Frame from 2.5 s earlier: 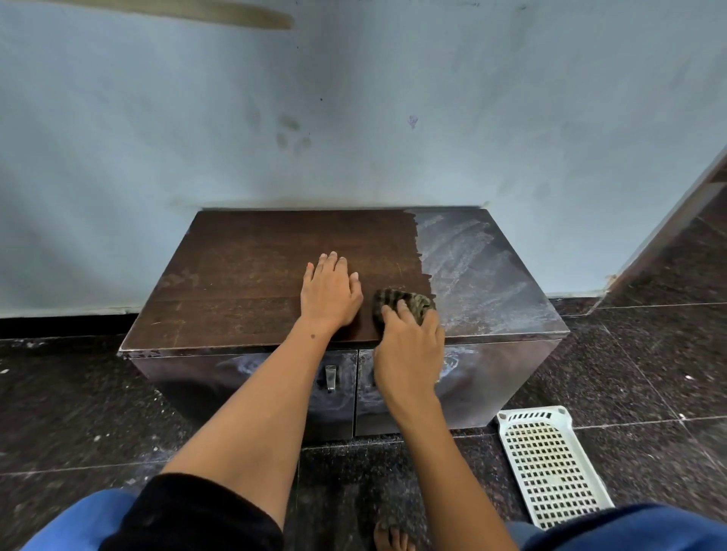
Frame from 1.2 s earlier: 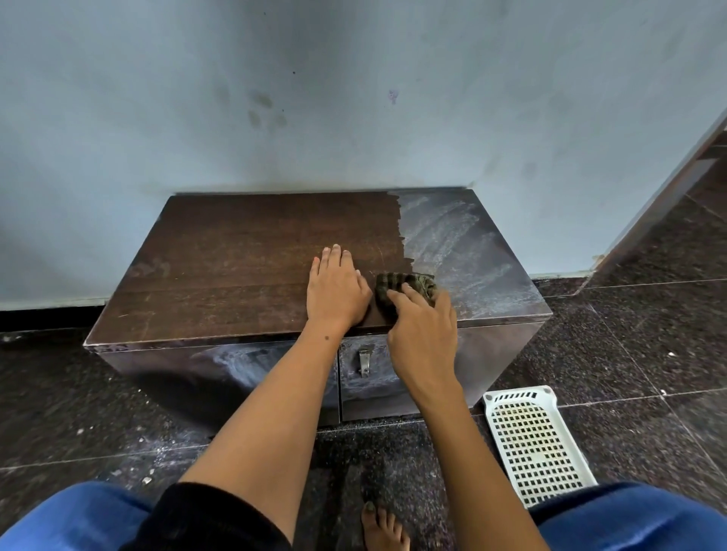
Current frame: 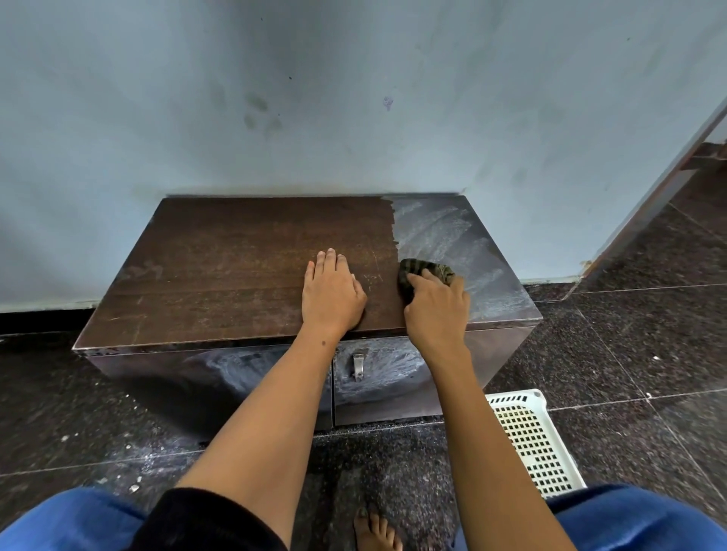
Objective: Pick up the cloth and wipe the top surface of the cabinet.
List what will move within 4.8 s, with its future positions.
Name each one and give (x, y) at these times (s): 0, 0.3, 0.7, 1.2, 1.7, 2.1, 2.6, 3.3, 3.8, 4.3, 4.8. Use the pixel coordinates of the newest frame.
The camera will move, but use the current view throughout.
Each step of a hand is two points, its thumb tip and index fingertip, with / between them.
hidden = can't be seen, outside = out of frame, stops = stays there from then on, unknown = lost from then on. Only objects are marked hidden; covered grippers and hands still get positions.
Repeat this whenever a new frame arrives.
dark checkered cloth: (425, 276) (421, 262) (428, 282) (418, 256) (407, 235) (399, 210) (398, 207) (402, 194) stops
right hand: (421, 296)/(411, 276) (416, 280)/(408, 260) (421, 300)/(414, 282) (410, 274)/(406, 258) (402, 253)/(397, 241) (393, 225)/(390, 216) (392, 224)/(391, 215) (394, 208)/(398, 203) (394, 202)/(392, 194) (397, 203)/(397, 193) (402, 201)/(401, 192)

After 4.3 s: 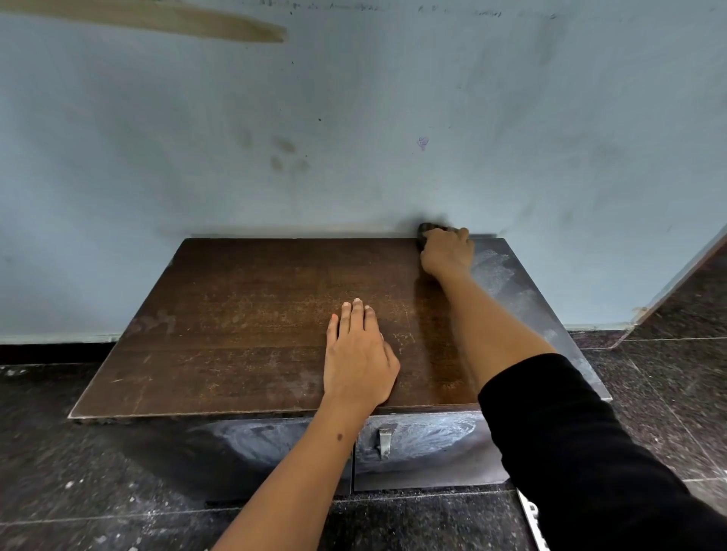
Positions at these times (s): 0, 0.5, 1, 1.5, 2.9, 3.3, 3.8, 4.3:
dark checkered cloth: (436, 233) (436, 234) (448, 237) (449, 248) (476, 300) (486, 306) (492, 318) (494, 325)
left hand: (381, 331)/(369, 300) (382, 333)/(368, 301) (380, 332)/(367, 300) (380, 331)/(367, 299) (412, 335)/(396, 302) stops
right hand: (429, 248)/(429, 237) (435, 246)/(433, 235) (448, 252)/(441, 241) (445, 263)/(437, 253) (471, 317)/(460, 300) (481, 325)/(469, 305) (483, 338)/(474, 312) (487, 347)/(475, 316)

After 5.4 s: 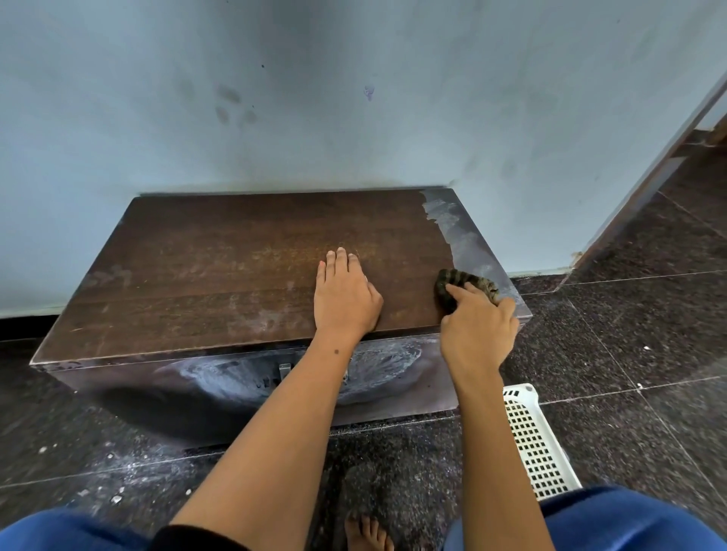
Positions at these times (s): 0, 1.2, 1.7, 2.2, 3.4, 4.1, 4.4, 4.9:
dark checkered cloth: (466, 287) (482, 292) (489, 291) (467, 268) (455, 240) (439, 203) (416, 190) (429, 188)
right hand: (459, 306)/(453, 276) (476, 308)/(469, 280) (483, 312)/(472, 283) (464, 288)/(452, 262) (458, 250)/(450, 235) (439, 213)/(442, 208) (405, 204)/(411, 197) (429, 202)/(422, 194)

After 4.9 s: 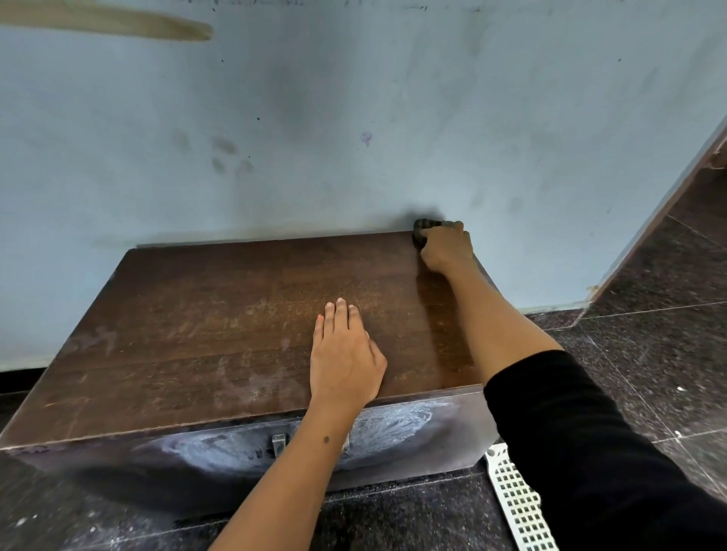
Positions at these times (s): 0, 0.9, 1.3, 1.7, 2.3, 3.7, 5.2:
dark checkered cloth: (433, 229) (489, 275) (478, 257) (528, 325) (540, 340) (278, 345) (340, 308)
left hand: (366, 329)/(351, 297) (366, 329)/(350, 298) (364, 329)/(350, 298) (365, 331)/(349, 299) (365, 330)/(348, 299) (77, 370)/(85, 351) (141, 362)/(132, 349)
right hand: (433, 244)/(425, 235) (484, 293)/(484, 284) (472, 278)/(466, 261) (518, 346)/(515, 321) (522, 363)/(524, 333) (253, 376)/(262, 357) (319, 331)/(330, 318)

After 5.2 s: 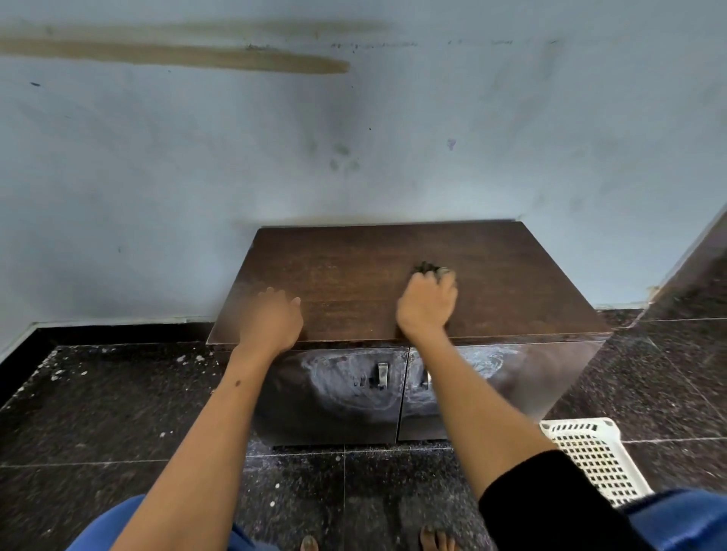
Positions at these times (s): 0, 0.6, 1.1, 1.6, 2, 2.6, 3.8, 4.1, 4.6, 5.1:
dark checkered cloth: (431, 274) (491, 281) (297, 296) (368, 254) (242, 285) (290, 239) (271, 308) (388, 306) (442, 312) (265, 327)
left hand: (294, 298)/(281, 293) (317, 304)/(302, 295) (247, 286)/(244, 293) (222, 272)/(224, 279) (214, 267)/(221, 276) (244, 255)/(256, 268) (246, 277)/(250, 292) (298, 304)/(292, 307) (290, 343)/(280, 335) (243, 296)/(253, 329)
right hand: (414, 290)/(421, 283) (470, 297)/(479, 291) (299, 309)/(295, 300) (346, 269)/(356, 263) (230, 312)/(224, 299) (286, 255)/(284, 245) (264, 332)/(257, 314) (386, 321)/(381, 309) (430, 326)/(428, 324) (243, 356)/(235, 337)

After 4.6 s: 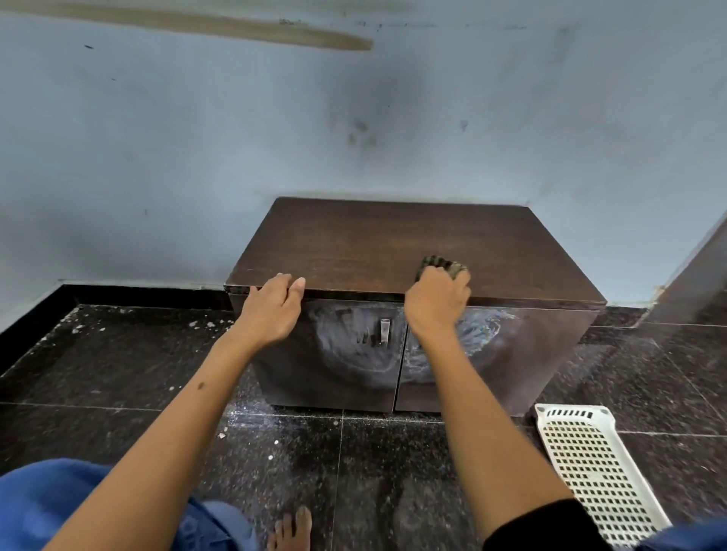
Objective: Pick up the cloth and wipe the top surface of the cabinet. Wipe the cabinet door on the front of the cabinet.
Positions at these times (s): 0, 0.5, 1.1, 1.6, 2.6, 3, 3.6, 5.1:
dark checkered cloth: (442, 269) (277, 270) (403, 290) (353, 287) (301, 284) (434, 289) (611, 295) (453, 321)
left hand: (300, 279)/(290, 278) (261, 229)/(268, 258) (302, 257)/(301, 258) (269, 257)/(269, 257) (256, 265)/(271, 279) (368, 284)/(356, 269) (386, 289)/(371, 272) (396, 302)/(384, 284)
right hand: (429, 280)/(428, 281) (256, 293)/(250, 277) (406, 317)/(401, 297) (357, 309)/(350, 292) (306, 305)/(300, 290) (440, 323)/(431, 292) (595, 322)/(609, 296) (431, 342)/(437, 319)

